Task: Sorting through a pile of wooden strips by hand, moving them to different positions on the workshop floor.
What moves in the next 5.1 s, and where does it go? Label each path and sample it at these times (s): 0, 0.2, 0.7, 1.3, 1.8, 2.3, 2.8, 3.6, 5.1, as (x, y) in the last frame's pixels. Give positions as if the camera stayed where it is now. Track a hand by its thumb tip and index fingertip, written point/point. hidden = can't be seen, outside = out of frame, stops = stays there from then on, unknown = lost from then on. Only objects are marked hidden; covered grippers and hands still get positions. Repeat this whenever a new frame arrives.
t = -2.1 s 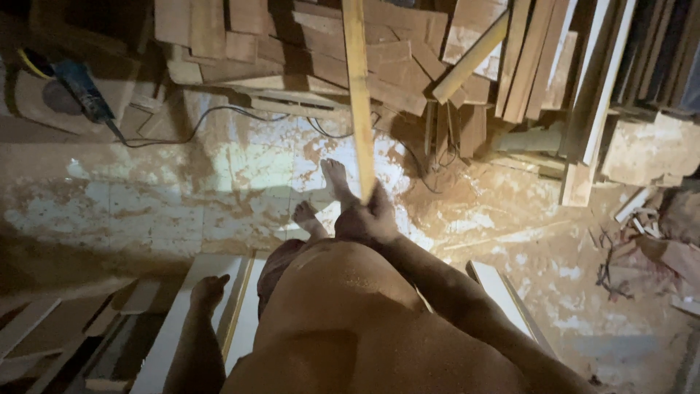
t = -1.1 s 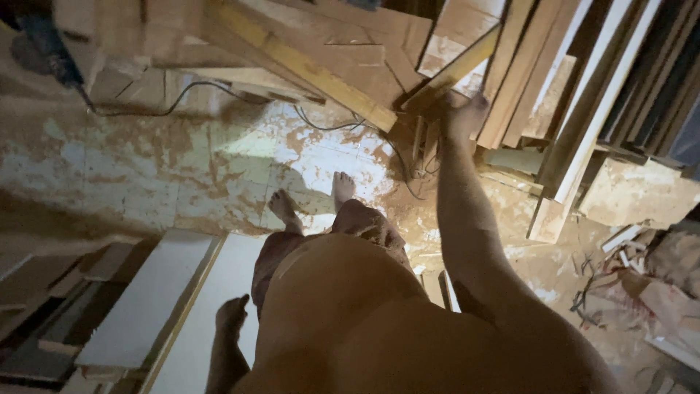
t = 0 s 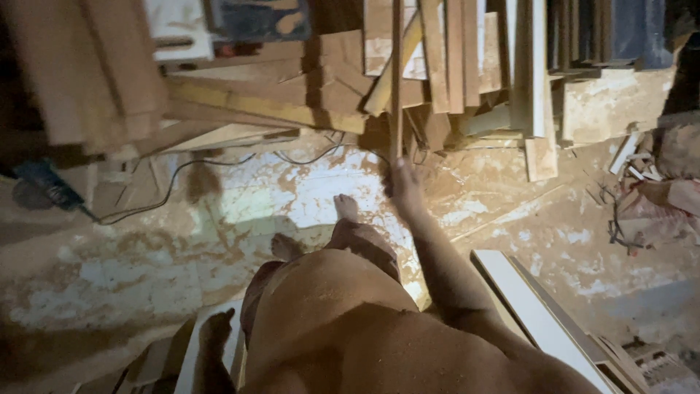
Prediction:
thin reddish-brown wooden strip: (397, 71) (326, 102) (218, 93) (228, 71) (219, 56) (215, 23) outside outside outside
left hand: (234, 308)/(233, 325) (201, 311)/(202, 312) (185, 331)/(182, 351) (168, 310)/(179, 295) (183, 292)/(183, 311) (186, 287)/(186, 302) (212, 226)/(198, 214) (234, 105)/(229, 42) (220, 28)/(224, 5)
right hand: (402, 159)/(389, 174) (336, 193)/(331, 195) (245, 187)/(250, 160) (246, 163)/(252, 139) (233, 140)/(244, 120) (231, 97)/(237, 79) (227, 66)/(225, 55) (224, 55)/(230, 33) (305, 131)/(309, 121)

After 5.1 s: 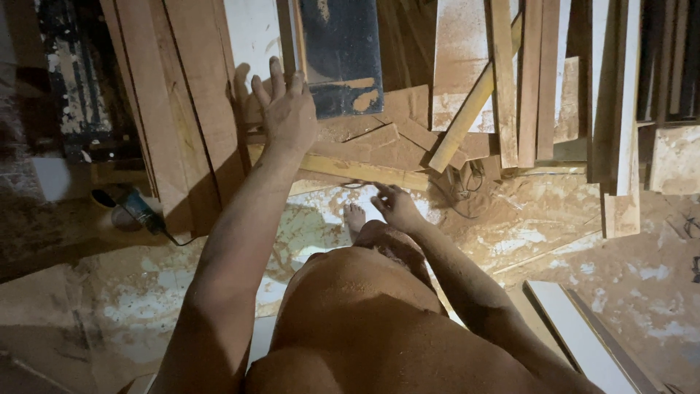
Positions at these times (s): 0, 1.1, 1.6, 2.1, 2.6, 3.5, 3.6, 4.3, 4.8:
thin reddish-brown wooden strip: (297, 27) (300, 22) (297, 11) outside (296, 14) (300, 40) (296, 42) (300, 66) (311, 137)
left hand: (300, 112)/(304, 89) (295, 90)/(302, 84) (291, 62)/(300, 58) (296, 40)/(290, 38) (302, 66)/(297, 53) (294, 191)/(288, 177) (291, 238)/(284, 228) (263, 307)/(257, 302) (274, 309)/(269, 300)
right hand: (371, 197)/(374, 182) (421, 209)/(427, 200) (428, 223)/(435, 216) (435, 238)/(441, 232) (438, 243)/(445, 237) (292, 112)/(304, 97) (289, 115)/(302, 99) (317, 156)/(315, 147) (321, 220)/(322, 205)

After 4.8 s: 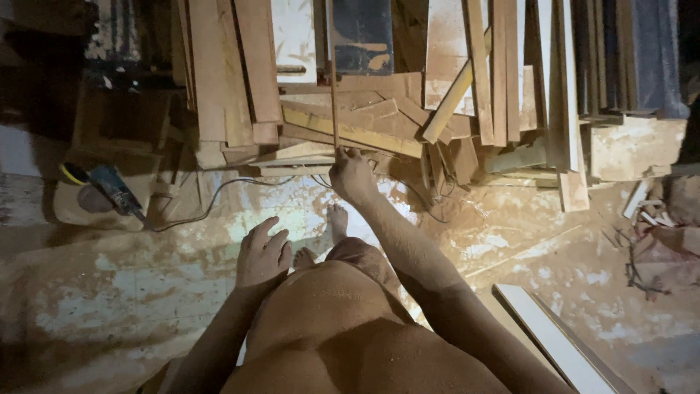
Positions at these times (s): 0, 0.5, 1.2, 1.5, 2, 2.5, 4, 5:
thin reddish-brown wooden strip: (334, 85) (341, 143) (377, 140) (349, 124) (340, 97) (339, 54) outside outside
left hand: (290, 241)/(287, 232) (323, 213)/(319, 203) (390, 164)/(385, 156) (361, 127)/(347, 118) (348, 114)/(337, 116) (343, 95)/(332, 96) (335, 107)/(334, 50) (333, 54)/(337, 49)
right hand: (335, 168)/(336, 155) (350, 261)/(352, 237) (375, 234)/(389, 200) (353, 207)/(352, 193) (345, 173)/(344, 160) (339, 129)/(331, 129) (335, 62)/(334, 57) (402, 175)/(405, 174)

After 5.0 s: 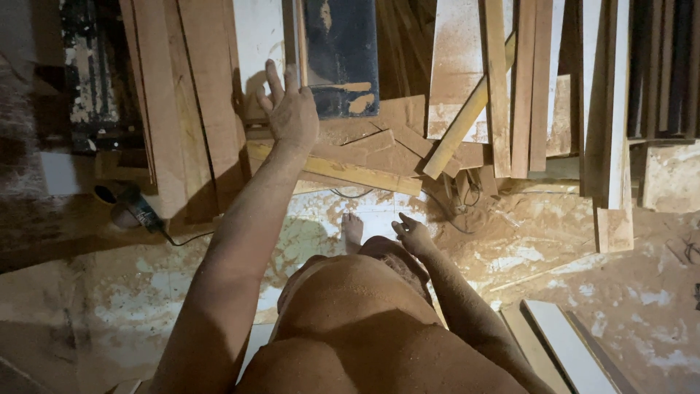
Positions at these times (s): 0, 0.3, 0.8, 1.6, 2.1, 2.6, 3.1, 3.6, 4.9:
thin reddish-brown wooden strip: (302, 33) (303, 26) (303, 19) (300, 10) (301, 34) (296, 49) (292, 47) (299, 34) (331, 207)
left hand: (303, 109)/(307, 102) (303, 93)/(302, 85) (300, 72)/(301, 70) (301, 63)/(303, 61) (307, 108)/(305, 109) (301, 261)/(294, 262) (251, 325)/(253, 325) (226, 333)/(229, 332) (252, 310)/(249, 305)
right hand: (392, 221)/(400, 214) (404, 224)/(410, 220) (411, 233)/(418, 230) (420, 248)/(429, 246) (401, 227)/(410, 219) (298, 107)/(313, 99) (304, 107)/(314, 131) (311, 121)/(318, 108) (359, 305)/(363, 294)

